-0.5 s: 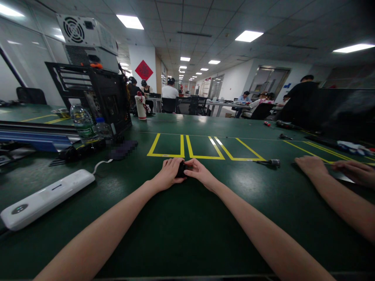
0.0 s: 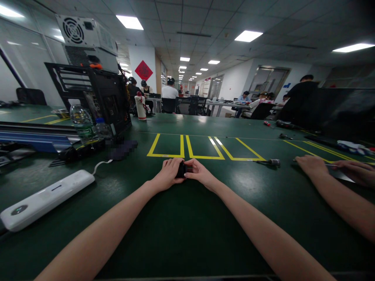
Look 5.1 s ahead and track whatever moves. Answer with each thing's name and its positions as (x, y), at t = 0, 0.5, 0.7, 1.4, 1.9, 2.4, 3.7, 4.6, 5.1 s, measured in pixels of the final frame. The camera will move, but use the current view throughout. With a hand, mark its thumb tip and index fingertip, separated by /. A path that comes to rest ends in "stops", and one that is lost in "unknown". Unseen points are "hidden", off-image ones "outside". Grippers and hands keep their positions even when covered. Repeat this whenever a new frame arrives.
black computer mouse: (181, 169) (181, 169) (180, 169) (180, 169) (176, 166) (167, 196) (94, 210) (182, 172) (182, 173)
left hand: (184, 178)/(185, 162) (184, 178)/(185, 163) (184, 178)/(185, 162) (184, 177)/(184, 162) (183, 172)/(179, 159) (165, 215)/(174, 184) (112, 208)/(111, 191) (186, 181)/(188, 161) (186, 182)/(189, 163)
right hand: (186, 175)/(185, 164) (186, 175)/(184, 165) (186, 173)/(186, 166) (186, 172)/(185, 165) (187, 178)/(186, 167) (171, 214)/(170, 187) (194, 165)/(193, 166) (187, 174)/(186, 167) (187, 172)/(186, 168)

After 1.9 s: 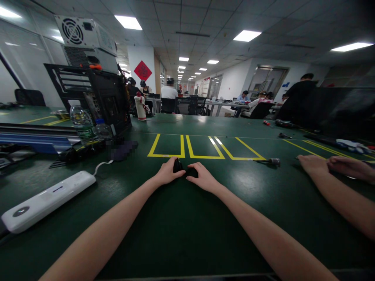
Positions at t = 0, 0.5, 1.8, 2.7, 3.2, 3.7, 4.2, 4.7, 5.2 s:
black computer mouse: (178, 166) (169, 196) (97, 210) (184, 172) stops
left hand: (184, 172)/(181, 159) (168, 215)/(176, 184) (115, 209)/(114, 192) (187, 181)/(189, 161) (187, 182)/(191, 163) stops
right hand: (188, 178)/(188, 167) (174, 214)/(172, 187) (195, 165)/(194, 166) (188, 174)/(187, 167) (188, 172)/(188, 168) (188, 175)/(188, 167) (188, 175)/(188, 168) stops

